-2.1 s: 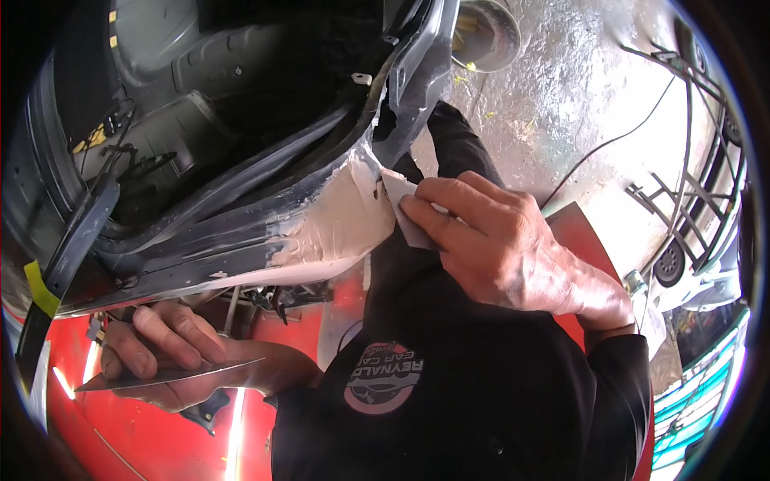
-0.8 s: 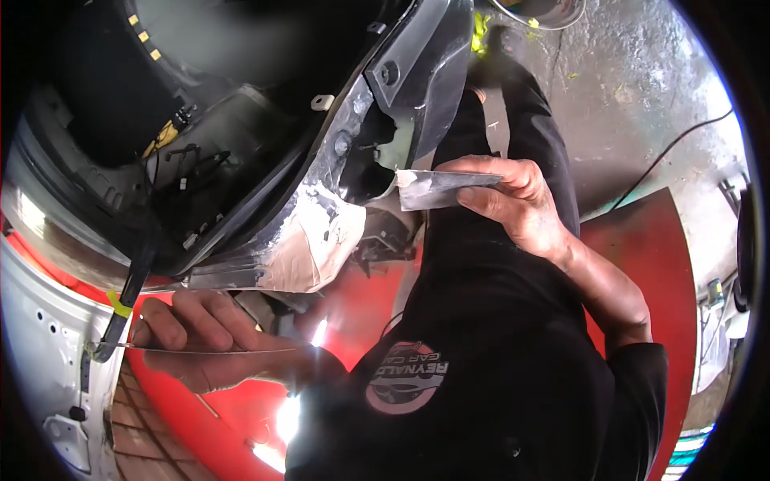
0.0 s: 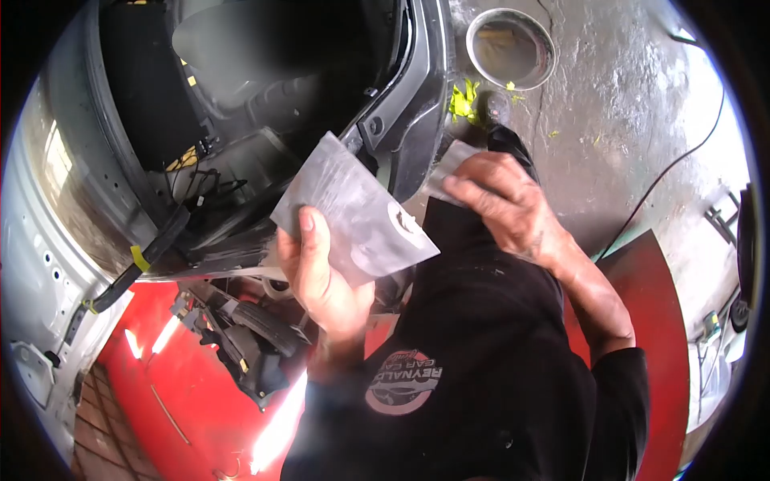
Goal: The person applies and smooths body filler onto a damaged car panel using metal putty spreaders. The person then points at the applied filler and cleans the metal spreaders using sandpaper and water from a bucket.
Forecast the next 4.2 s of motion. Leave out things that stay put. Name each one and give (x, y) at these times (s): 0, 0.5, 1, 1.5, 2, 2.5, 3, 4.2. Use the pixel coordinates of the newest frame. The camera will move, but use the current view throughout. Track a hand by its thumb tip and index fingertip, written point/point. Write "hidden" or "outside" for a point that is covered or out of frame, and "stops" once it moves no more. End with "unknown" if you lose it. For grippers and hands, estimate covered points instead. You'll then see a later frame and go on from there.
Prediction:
larger metal putty spreader: (351, 210) (400, 243) (386, 256) (412, 209) (435, 196) (434, 185) (434, 199) (404, 274)
smaller metal putty spreader: (455, 171) (474, 245) (484, 229) (477, 217) (483, 204) (476, 172) (495, 207) (483, 272)
left hand: (300, 217)/(308, 181) (370, 252)/(383, 235) (360, 260)/(357, 238) (386, 217)/(383, 194) (419, 192)/(409, 176) (419, 184)/(424, 177) (425, 188)/(426, 183) (381, 268)/(387, 245)
right hand: (475, 212)/(445, 184) (484, 276)/(464, 260) (493, 265)/(471, 244) (498, 241)/(478, 226) (499, 225)/(480, 207) (490, 205)/(474, 184) (512, 237)/(497, 223) (523, 294)/(475, 310)

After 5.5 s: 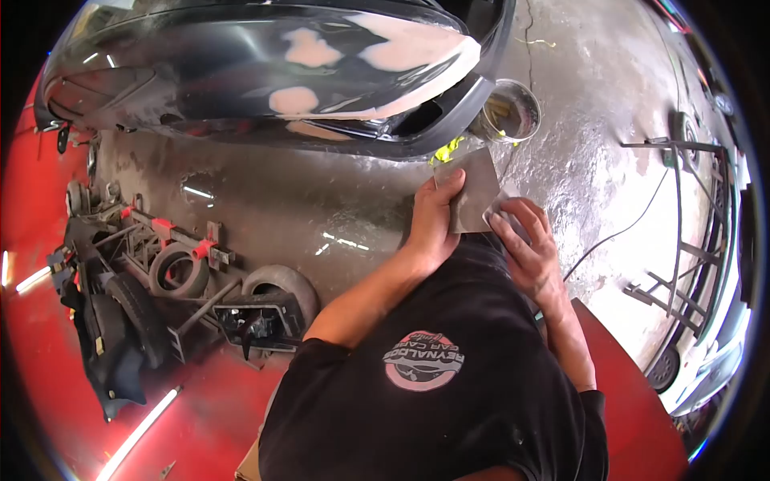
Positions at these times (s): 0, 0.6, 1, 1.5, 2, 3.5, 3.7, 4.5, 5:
larger metal putty spreader: (469, 190) (461, 204) (467, 203) (412, 161) (398, 235) (274, 211) (274, 209) (197, 120) (186, 108)
smaller metal putty spreader: (503, 218) (478, 231) (515, 241) (477, 214) (445, 236) (307, 217) (308, 215) (217, 93) (200, 85)
left hand: (462, 171)/(471, 166) (447, 192)/(456, 208) (454, 178)/(458, 173) (398, 135)/(410, 131) (404, 213)/(411, 218) (291, 202)/(296, 201) (290, 201)/(295, 199) (200, 96)/(226, 88) (189, 77)/(210, 73)
right hand: (518, 244)/(495, 214) (503, 246)/(481, 225) (521, 274)/(514, 253) (461, 229)/(481, 203) (437, 271)/(457, 261) (276, 238)/(274, 231) (274, 236)/(270, 229) (265, 182)/(295, 156) (267, 142)/(312, 129)

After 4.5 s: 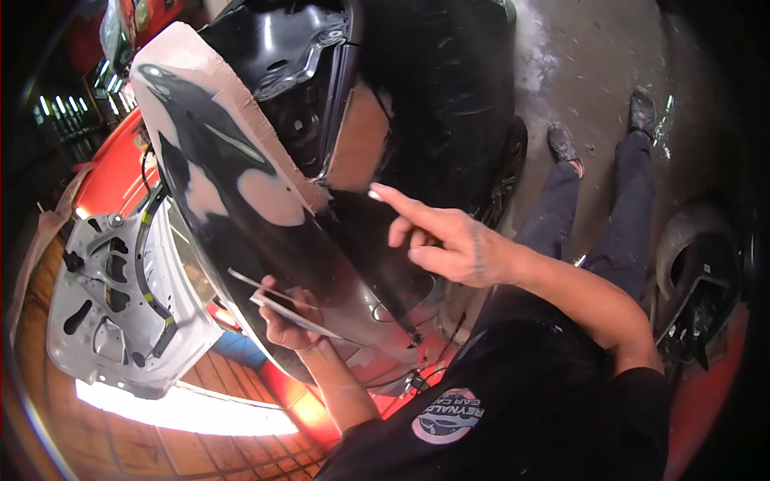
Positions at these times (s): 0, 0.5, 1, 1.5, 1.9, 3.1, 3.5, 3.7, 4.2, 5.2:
smaller metal putty spreader: (267, 290) (275, 299) (278, 300) stops
left hand: (259, 311)/(263, 279) (252, 312)/(266, 287) (258, 315)/(267, 289) (257, 313)/(271, 285) (258, 313)/(270, 285) (259, 310)/(276, 288) stops
right hand: (424, 254)/(381, 190) (360, 233)/(330, 163) (363, 230)/(328, 166) (379, 231)/(329, 177) (374, 221)/(332, 157) (349, 244)/(326, 165) (338, 245)/(317, 163) (333, 241)/(307, 156) (371, 227)/(327, 160) (364, 221)/(315, 162)

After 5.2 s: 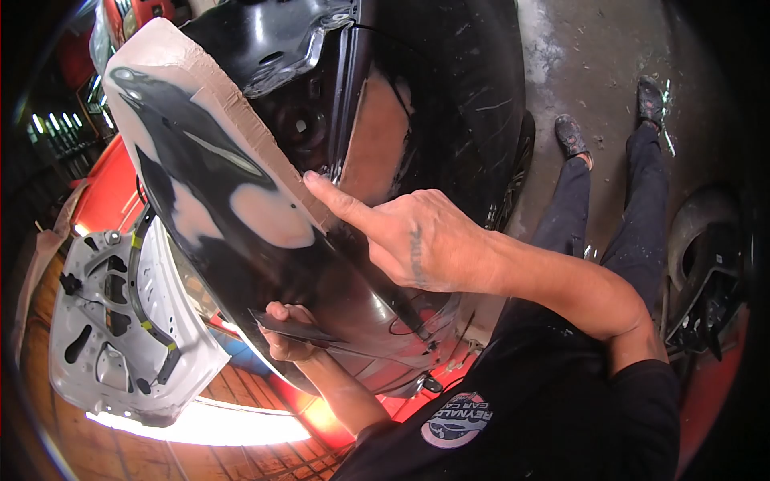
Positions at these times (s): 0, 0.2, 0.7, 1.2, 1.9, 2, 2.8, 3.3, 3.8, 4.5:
larger metal putty spreader: (318, 344) (318, 344) (319, 345) (320, 345) (320, 347) (320, 347) (320, 346) (300, 330) (379, 342) (456, 387)
smaller metal putty spreader: (294, 328) (294, 329) (295, 329) (295, 330) (295, 330) (295, 330) (295, 330) (291, 292) (372, 263) (520, 407)
left hand: (268, 337)/(284, 313) (268, 338)/(284, 312) (270, 340)/(284, 314) (272, 341)/(282, 314) (274, 342)/(286, 313) (272, 342)/(284, 313) (273, 342)/(282, 312) (265, 330)/(266, 302) (331, 339)/(353, 305) (401, 398)/(466, 369)
right hand: (385, 239)/(324, 171) (385, 240)/(324, 174) (393, 231)/(323, 183) (407, 211)/(334, 186) (415, 204)/(357, 165) (412, 217)/(351, 172) (396, 247)/(337, 197) (437, 295)/(369, 278) (491, 350)/(426, 348) (539, 426)/(503, 424)

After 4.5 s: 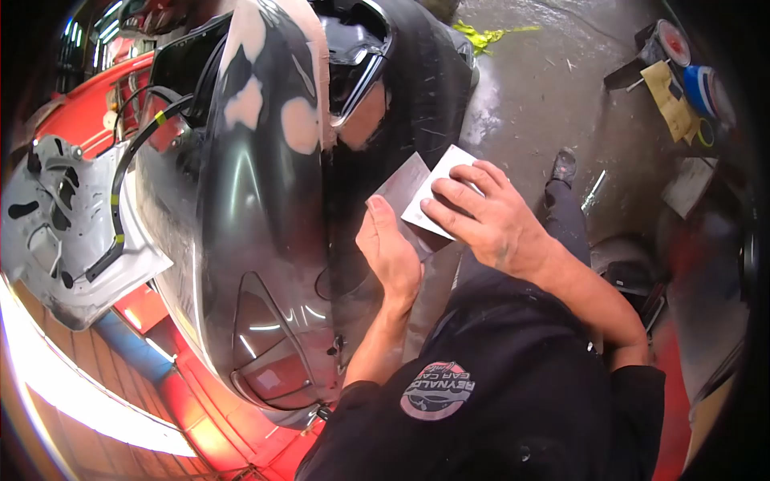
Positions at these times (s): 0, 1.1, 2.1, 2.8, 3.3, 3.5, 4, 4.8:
larger metal putty spreader: (404, 198) (332, 232) (233, 237) (234, 235) (234, 235) (234, 236) (236, 234) (242, 233)
smaller metal putty spreader: (443, 192) (382, 224) (342, 157) (339, 164) (330, 167) (339, 161) (347, 159) (311, 164)
left hand: (374, 198)/(409, 195) (308, 225)/(326, 219) (208, 243)/(211, 227) (210, 241)/(212, 227) (210, 242)/(212, 227) (208, 242)/(207, 226) (211, 242)/(210, 226) (218, 241)/(220, 228)
right hand: (457, 227)/(435, 203) (396, 249)/(372, 231) (339, 147)/(348, 158) (339, 158)/(350, 164) (330, 167)/(345, 171) (339, 156)/(356, 161) (345, 154)/(363, 161) (306, 173)/(317, 166)

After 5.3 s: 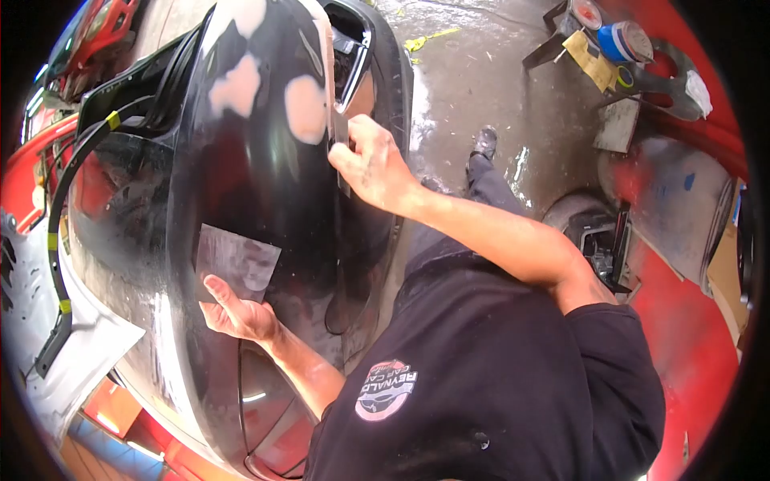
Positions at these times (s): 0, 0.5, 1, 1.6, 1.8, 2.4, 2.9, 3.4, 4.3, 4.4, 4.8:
larger metal putty spreader: (238, 265) (238, 264) (352, 219) (311, 283) (324, 282) (264, 278) (199, 210) (200, 179) (274, 63) (246, 76) (263, 146)
smaller metal putty spreader: (340, 144) (349, 156) (415, 257) (349, 305) (370, 292) (297, 200) (208, 25) outside outside outside (267, 103)
left hand: (205, 281)/(202, 266) (202, 281)/(195, 261) (318, 215)/(341, 190) (278, 300)/(315, 269) (289, 292)/(327, 282) (228, 289)/(235, 258) (169, 235)/(180, 210) (170, 204)/(186, 185) (232, 59)/(243, 43) (202, 80)/(219, 60) (226, 157)/(263, 138)
right hand: (339, 148)/(345, 146) (363, 160)/(351, 154) (424, 300)/(386, 305) (375, 330)/(335, 326) (387, 322)/(354, 319) (344, 220)/(290, 215) (231, 39)/(199, 35) outside outside outside (337, 129)/(283, 135)

